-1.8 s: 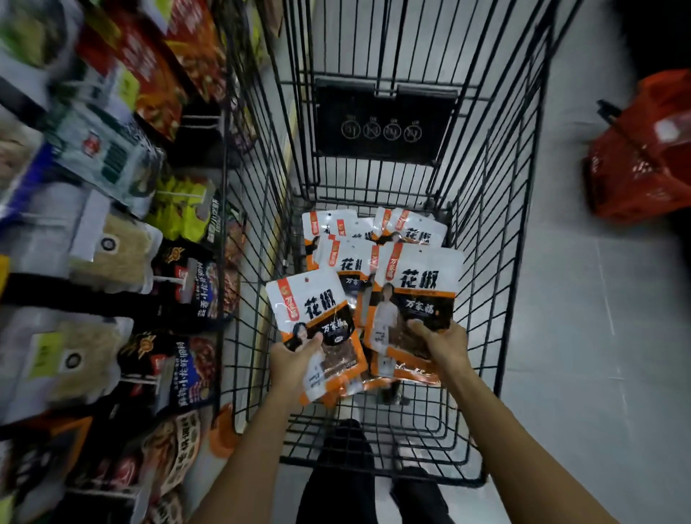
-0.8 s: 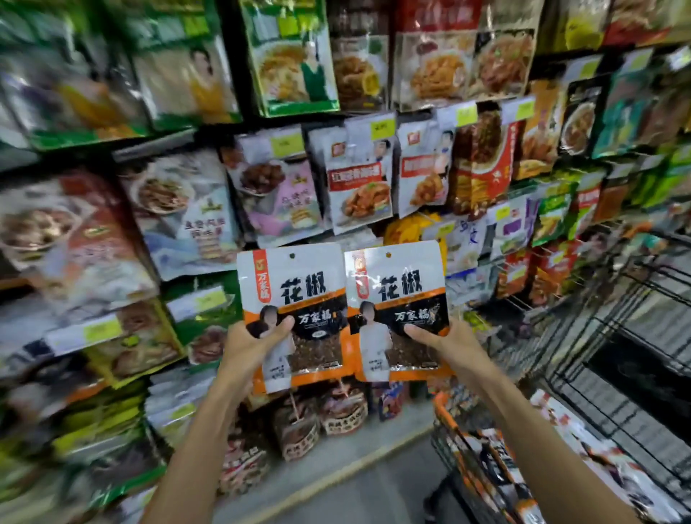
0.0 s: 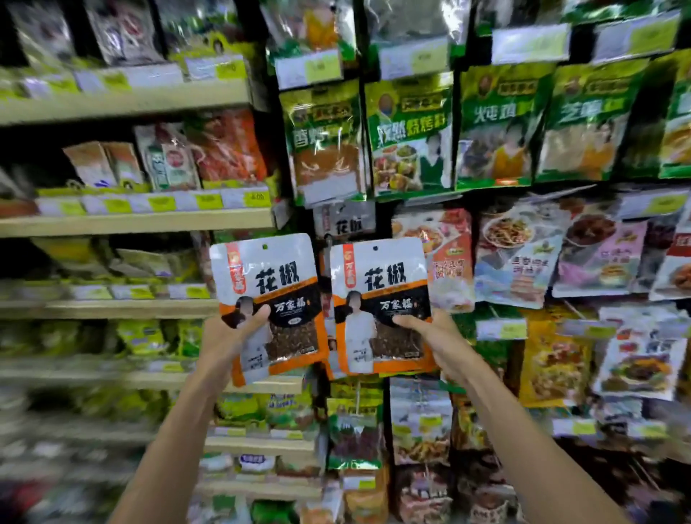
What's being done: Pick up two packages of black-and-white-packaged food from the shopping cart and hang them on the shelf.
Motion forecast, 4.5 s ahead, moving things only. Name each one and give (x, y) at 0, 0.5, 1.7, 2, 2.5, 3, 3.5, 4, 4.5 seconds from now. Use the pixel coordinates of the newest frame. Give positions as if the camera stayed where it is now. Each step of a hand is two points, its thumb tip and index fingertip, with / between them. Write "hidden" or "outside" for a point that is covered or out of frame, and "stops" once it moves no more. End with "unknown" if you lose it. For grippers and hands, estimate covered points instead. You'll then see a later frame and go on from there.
white, black and orange peppercorn packet: (381, 306) (346, 257) (333, 213) (333, 213) hidden hidden hidden hidden hidden
white, black and orange peppercorn packet: (269, 307) (265, 274) (316, 279) (334, 271) (341, 259) (346, 247) (348, 241) stops
left hand: (270, 307)/(246, 331) (267, 271)/(246, 283) (314, 278)/(287, 292) (252, 224)/(251, 218) (252, 219)/(247, 206) (254, 219)/(248, 206) (266, 231)/(261, 215) (441, 389)/(448, 403) outside
right hand: (389, 316)/(396, 315) (353, 260)/(361, 256) (330, 270)/(330, 271) (347, 261)/(348, 262) (354, 249)/(355, 249) (354, 234)/(364, 237) (363, 257)/(377, 252) (528, 455)/(517, 462) outside

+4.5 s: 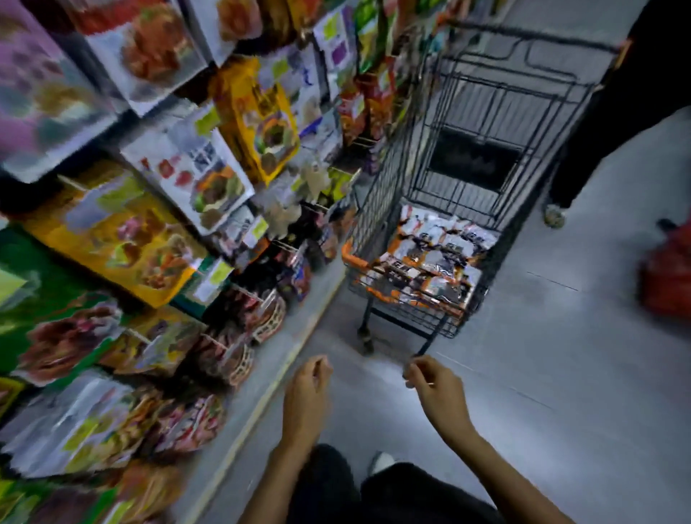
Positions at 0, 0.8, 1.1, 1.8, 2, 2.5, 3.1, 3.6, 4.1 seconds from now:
white, black and orange peppercorn packet: (441, 263) (441, 263) (441, 263) (448, 265) (450, 264) (461, 236) (443, 170) (277, 181) outside
white, black and orange peppercorn packet: (409, 253) (409, 253) (409, 253) (412, 255) (411, 253) (415, 226) (368, 180) (135, 237) hidden
left hand: (323, 362)/(332, 369) (406, 214)/(407, 220) (408, 221)/(408, 227) (416, 245)/(403, 234) (418, 243)/(403, 233) (420, 215)/(413, 212) (381, 166)/(366, 171) (143, 237)/(108, 284) unknown
right hand: (410, 368)/(404, 371) (465, 247)/(459, 249) (460, 247)/(460, 252) (446, 261)/(466, 268) (448, 262)/(466, 267) (455, 237)/(465, 236) (449, 168)/(453, 173) (295, 176)/(286, 177) outside

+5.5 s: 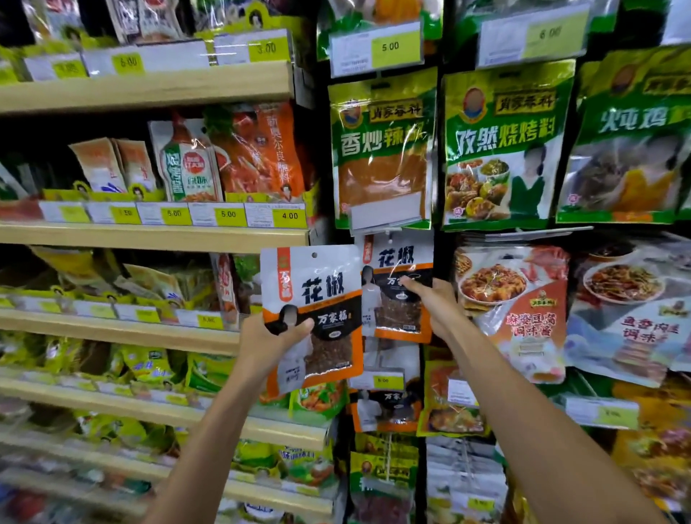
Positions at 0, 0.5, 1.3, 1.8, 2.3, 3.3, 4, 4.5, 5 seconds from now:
white, black and orange peppercorn packet: (395, 286) (397, 270) hidden hidden hidden hidden hidden hidden hidden
white, black and orange peppercorn packet: (313, 318) (324, 327) (381, 303) (385, 295) (390, 298) (393, 274) (421, 296) hidden hidden
left hand: (310, 319)/(285, 334) (323, 332)/(303, 339) (287, 234)/(283, 222) (286, 243)/(280, 226) (285, 243)/(280, 228) (291, 251)/(284, 230) outside outside outside
right hand: (400, 275)/(407, 271) (406, 314)/(418, 312) (402, 288)/(398, 292) (405, 283)/(403, 291) (411, 284)/(409, 287) (418, 280)/(431, 280) outside unknown

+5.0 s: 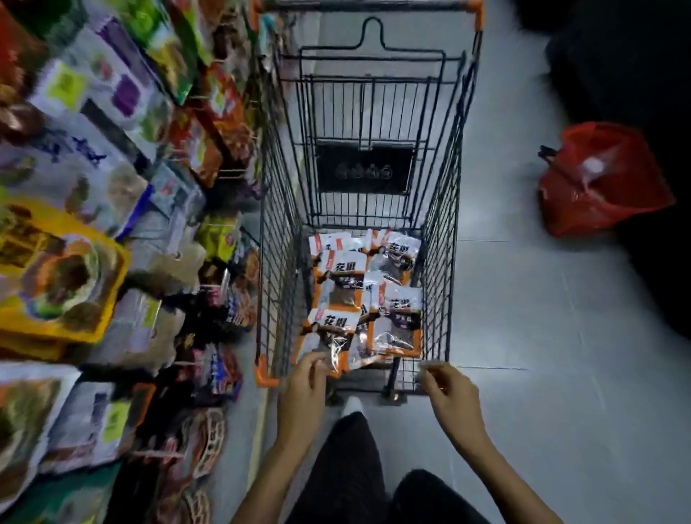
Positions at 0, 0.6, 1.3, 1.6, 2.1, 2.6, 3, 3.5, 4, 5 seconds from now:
white, black and orange peppercorn packet: (395, 320) (395, 320) (389, 315) (387, 313) (389, 314) (389, 278) (389, 257) (245, 387) hidden hidden
white, black and orange peppercorn packet: (341, 281) (341, 281) (341, 281) (342, 282) (331, 291) (327, 278) (303, 275) outside hidden hidden
left hand: (320, 362)/(329, 355) (321, 299)/(322, 303) (333, 293)/(319, 287) (341, 289)/(316, 282) (334, 301)/(324, 301) (325, 279)/(321, 282) (299, 273)/(288, 283) outside unknown
right hand: (423, 375)/(416, 369) (399, 319)/(400, 320) (386, 323)/(408, 320) (385, 323)/(410, 318) (386, 324)/(399, 324) (387, 286)/(393, 284) (388, 268)/(395, 267) (261, 363)/(270, 359) unknown

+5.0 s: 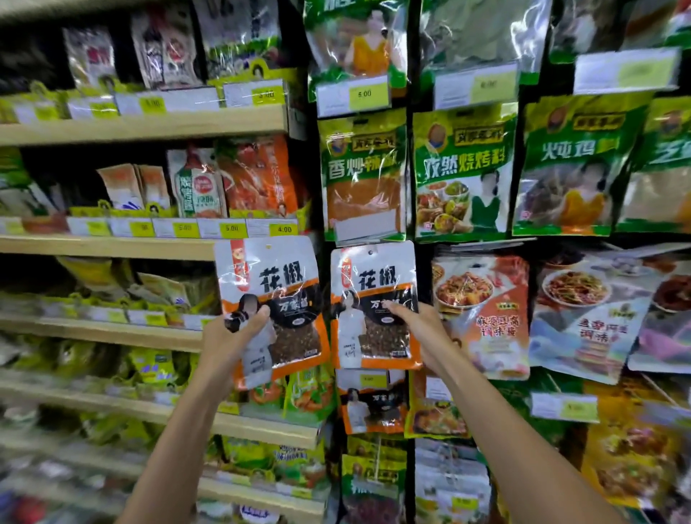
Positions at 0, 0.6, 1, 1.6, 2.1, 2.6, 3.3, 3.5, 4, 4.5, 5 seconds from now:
white, black and orange peppercorn packet: (376, 306) (383, 293) (384, 287) (362, 248) hidden hidden hidden hidden hidden hidden hidden
white, black and orange peppercorn packet: (272, 310) (299, 300) (308, 300) (349, 316) (362, 302) (365, 299) (373, 284) (372, 281) (370, 279) hidden hidden
left hand: (268, 309)/(242, 336) (296, 304)/(271, 325) (304, 305)/(293, 312) (321, 295)/(321, 300) (289, 251)/(284, 241) (289, 252)/(282, 239) (288, 252)/(283, 239) (288, 253)/(282, 239) (412, 344)/(417, 347) outside outside
right hand: (382, 299)/(384, 297) (383, 282)/(397, 286) (391, 288)/(407, 290) (374, 315)/(374, 313) (385, 300)/(384, 304) (386, 295)/(386, 297) (388, 275)/(403, 281) (389, 284)/(414, 287) (501, 399)/(490, 408) outside unknown

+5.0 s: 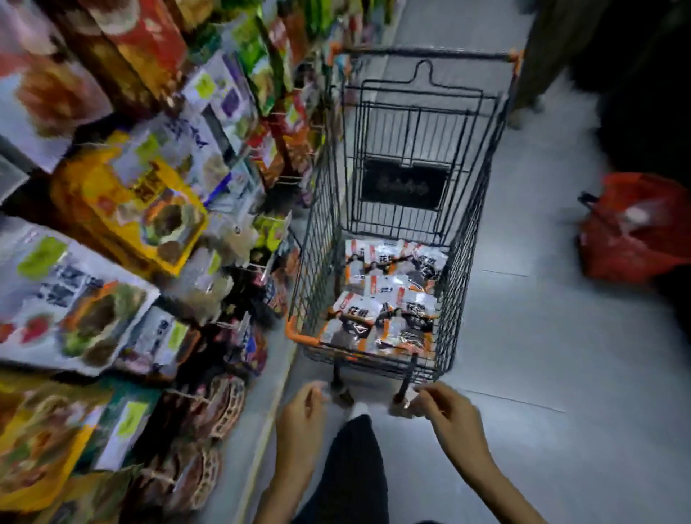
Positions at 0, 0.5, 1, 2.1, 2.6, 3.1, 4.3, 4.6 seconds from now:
white, black and orange peppercorn packet: (411, 324) (411, 324) (408, 320) (405, 317) (405, 257) (324, 227) hidden hidden
white, black and orange peppercorn packet: (352, 322) (352, 322) (352, 319) (354, 310) (338, 261) (207, 280) hidden hidden
left hand: (317, 391)/(326, 387) (348, 288)/(352, 295) (344, 313)/(338, 311) (351, 305)/(343, 300) (335, 261)/(329, 259) (200, 284)/(184, 288) unknown
right hand: (420, 396)/(412, 398) (415, 313)/(410, 309) (409, 324)/(419, 328) (398, 320)/(410, 322) (406, 257)/(411, 258) (336, 228)/(339, 229) unknown

